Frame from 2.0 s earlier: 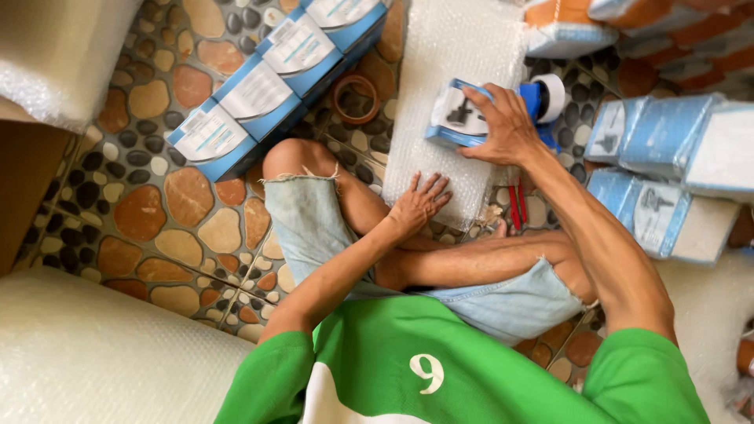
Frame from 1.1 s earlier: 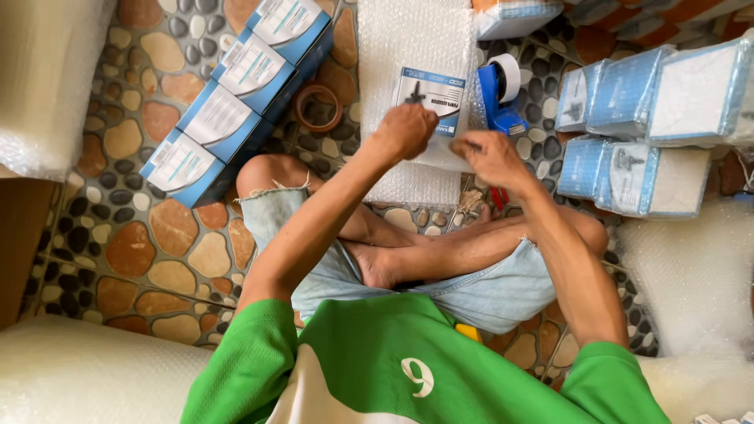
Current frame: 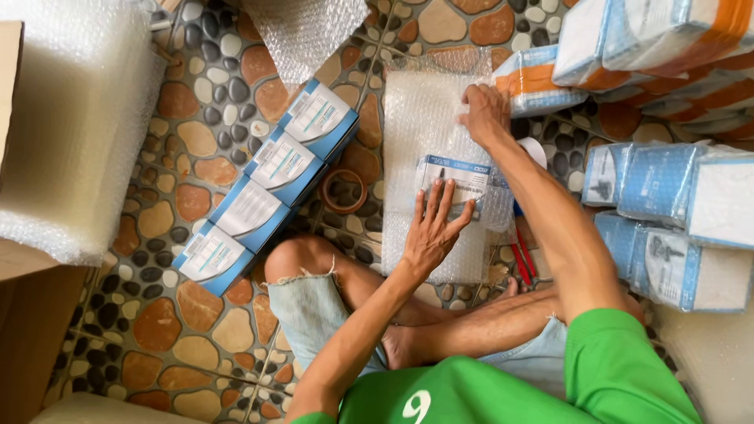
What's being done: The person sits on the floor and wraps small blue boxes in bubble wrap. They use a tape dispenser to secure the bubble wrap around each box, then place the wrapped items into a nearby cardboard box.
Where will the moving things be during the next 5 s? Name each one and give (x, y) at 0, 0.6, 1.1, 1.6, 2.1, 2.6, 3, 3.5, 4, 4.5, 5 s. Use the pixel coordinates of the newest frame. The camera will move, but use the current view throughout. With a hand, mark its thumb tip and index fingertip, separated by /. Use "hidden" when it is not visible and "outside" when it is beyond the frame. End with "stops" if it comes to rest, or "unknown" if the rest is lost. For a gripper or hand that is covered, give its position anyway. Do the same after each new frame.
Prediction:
small blue and white box: (454, 186) (461, 185) (449, 189) (444, 189) (445, 193) (449, 186) (475, 182) (454, 201) (451, 205) (448, 203) (438, 204)
clear bubble wrap sheet: (450, 153) (461, 192) (455, 198) (449, 198) (445, 204) (450, 195) (483, 192) (459, 211) (458, 214) (455, 212) (442, 213)
left hand: (454, 223)/(472, 201) (453, 214)/(462, 191) (455, 225)/(454, 195) (453, 229)/(449, 197) (453, 226)/(446, 209) (469, 205)/(455, 171) (459, 199)/(433, 190) (447, 222)/(437, 215) (451, 227)/(441, 216) (447, 223)/(431, 211) (448, 225)/(427, 216)
right hand: (459, 117)/(467, 99) (480, 201)/(471, 196) (522, 201)/(550, 187) (548, 188)/(547, 188) (457, 192)/(466, 191) (471, 224)/(474, 231) (484, 215)/(493, 204) (446, 240)/(447, 211) (549, 173)/(560, 166) (532, 204)/(541, 208) (432, 211)/(459, 206)

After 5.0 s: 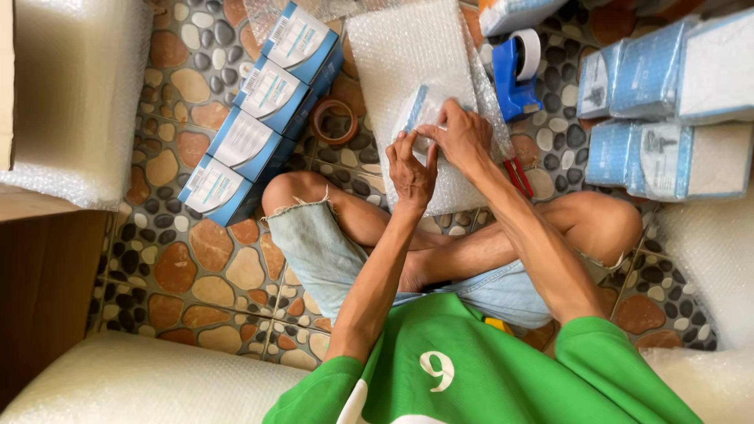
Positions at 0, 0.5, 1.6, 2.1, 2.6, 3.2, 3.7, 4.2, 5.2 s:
small blue and white box: (426, 118) (435, 116) (440, 113) (439, 120) (446, 106) (424, 138) (452, 102) (448, 111) (440, 114)
clear bubble wrap sheet: (426, 118) (436, 111) (440, 113) (439, 120) (446, 106) (427, 138) (452, 99) (448, 111) (440, 114)
left hand: (437, 137)/(413, 125) (434, 85)/(436, 73) (432, 151)/(431, 103) (433, 151)/(430, 104) (447, 132)/(456, 62) (437, 116)/(411, 104) (438, 104)/(414, 94) (447, 133)/(422, 117) (432, 129)/(427, 116)
right hand: (419, 121)/(446, 116) (459, 97)/(470, 82) (532, 117)/(536, 119) (435, 103)/(462, 84) (477, 146)/(491, 135) (481, 131)/(481, 140) (460, 121)/(479, 122) (441, 146)/(444, 123) (531, 126)/(542, 129)

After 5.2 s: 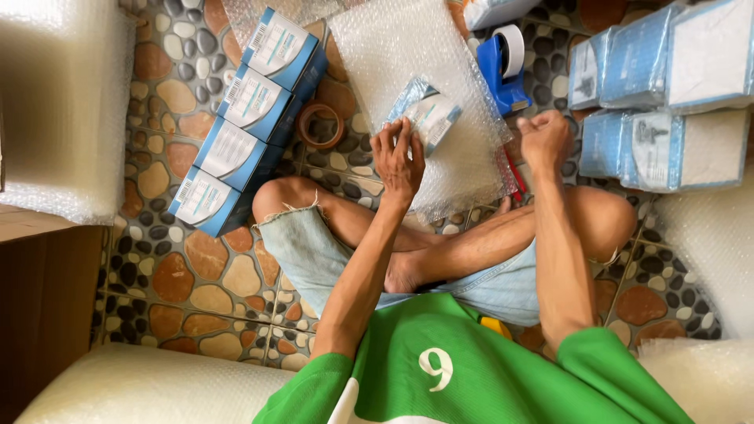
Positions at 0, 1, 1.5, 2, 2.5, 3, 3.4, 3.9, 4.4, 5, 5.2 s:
small blue and white box: (422, 115) (423, 118) (433, 126) (424, 122) (426, 120) (436, 116) (418, 116) (701, 158) outside (723, 173) (723, 173)
small blue and white box: (284, 48) (284, 48) (284, 48) (284, 48) (284, 48) (284, 48) (284, 48) (284, 48) (284, 48) (283, 46) (301, 11)
clear bubble wrap sheet: (422, 115) (425, 113) (433, 126) (424, 122) (426, 120) (436, 116) (418, 116) (701, 158) outside (723, 173) (723, 173)
left hand: (414, 131)/(408, 118) (421, 75)/(427, 57) (428, 140)/(431, 109) (434, 137)/(426, 107) (433, 132)/(425, 106) (433, 131)/(416, 94) (418, 134)/(384, 95) (458, 196)/(443, 162) (418, 206)/(412, 172) (315, 73)/(271, 8) (329, 58)/outside
right hand: (517, 122)/(528, 125) (451, 103)/(468, 87) (442, 123)/(441, 108) (517, 97)/(524, 91) (493, 116)/(501, 117) (441, 111)/(462, 113) (414, 162)/(456, 94) (642, 201)/outside (682, 129)/outside (436, 190)/(434, 186) (435, 190)/(435, 191)

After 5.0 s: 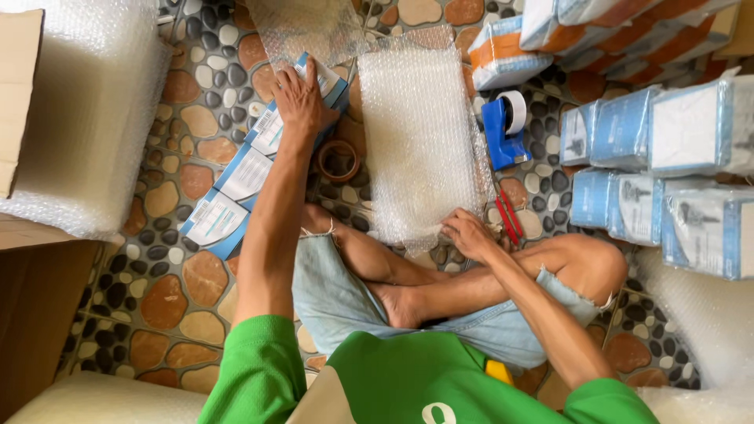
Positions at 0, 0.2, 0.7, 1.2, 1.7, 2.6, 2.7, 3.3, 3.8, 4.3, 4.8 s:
small blue and white box: (313, 87) (337, 60) (433, 144) (433, 146) (435, 141) (441, 140) (438, 138) (436, 144) (443, 142) (437, 146) (437, 150)
clear bubble wrap sheet: (424, 135) (424, 135) (424, 135) (427, 138) (427, 121) (435, 121) (433, 121) (436, 144) (443, 143) (437, 146) (445, 150)
left hand: (339, 113)/(308, 55) (355, 102)/(328, 30) (419, 182)/(409, 124) (420, 183)/(395, 129) (404, 149)/(403, 158) (442, 175)/(458, 153) (440, 174)/(455, 151) (441, 175)/(449, 141) (451, 179)/(451, 133) (403, 140)/(403, 141) (432, 149)/(435, 136)
right hand: (442, 227)/(440, 224) (442, 227)/(440, 229) (440, 230)/(439, 228) (449, 213)/(440, 204) (453, 149)/(453, 136) (437, 90)/(440, 70) (431, 102)/(437, 80) (450, 119)/(447, 113) (453, 148)/(449, 140) (456, 150)/(446, 135) (521, 141)/(525, 134)

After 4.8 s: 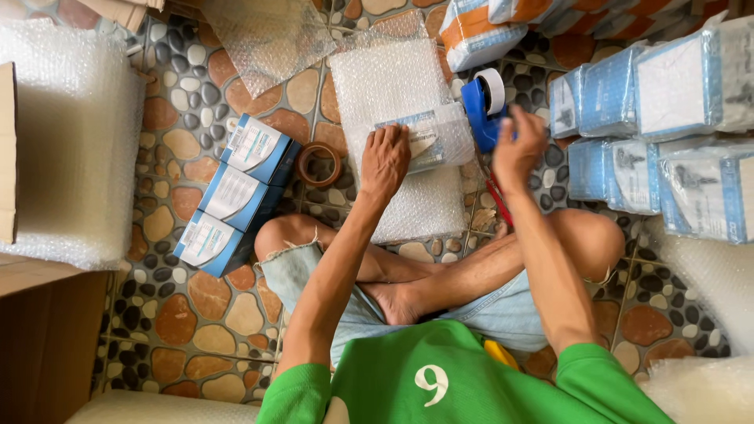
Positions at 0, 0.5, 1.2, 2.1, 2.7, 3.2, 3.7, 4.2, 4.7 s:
small blue and white box: (411, 143) (408, 143) (401, 143) (399, 164) (395, 161) (398, 166) (403, 165) (401, 171) (398, 165)
clear bubble wrap sheet: (422, 140) (418, 139) (405, 139) (398, 165) (394, 163) (396, 167) (400, 166) (398, 171) (395, 165)
left hand: (404, 142)/(405, 129) (402, 140)/(401, 140) (400, 139)/(395, 136) (376, 185)/(371, 182) (401, 182)/(393, 177) (405, 180)/(395, 182) stops
right hand: (497, 123)/(501, 114) (512, 129)/(512, 129) (396, 124)/(417, 129) (408, 184)/(420, 162) (413, 160)/(397, 133) (410, 151)/(408, 143) (489, 138)/(492, 134) (513, 134)/(517, 137) (403, 160)/(411, 164)

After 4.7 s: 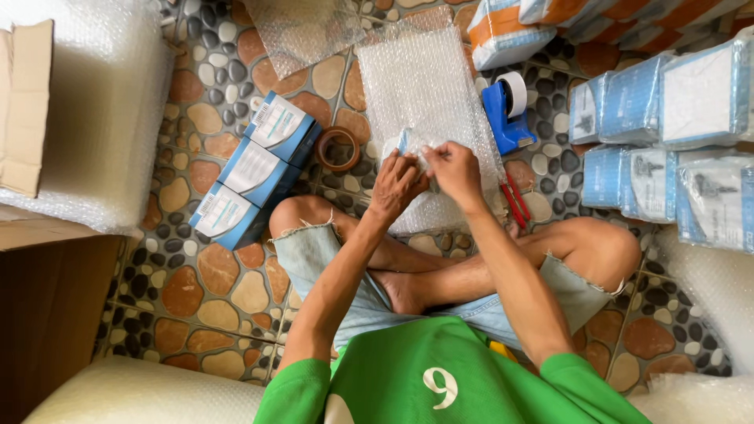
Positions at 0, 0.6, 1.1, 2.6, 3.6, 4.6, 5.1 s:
small blue and white box: (422, 155) (423, 158) (424, 161) (424, 181) (424, 169) (426, 159) (414, 179)
clear bubble wrap sheet: (419, 155) (420, 158) (421, 162) (429, 182) (426, 170) (426, 159) (414, 179)
left hand: (431, 168)/(419, 169) (435, 179)/(417, 166) (427, 178)/(412, 167) (426, 180)/(388, 157) (425, 175)/(409, 161) (433, 171)/(392, 142) (415, 191)/(409, 188)
right hand: (428, 150)/(435, 156) (525, 134)/(538, 124) (523, 161)/(532, 161) (452, 199)/(466, 190) (447, 203)/(461, 174) (440, 180)/(449, 158) (415, 219)/(414, 197)

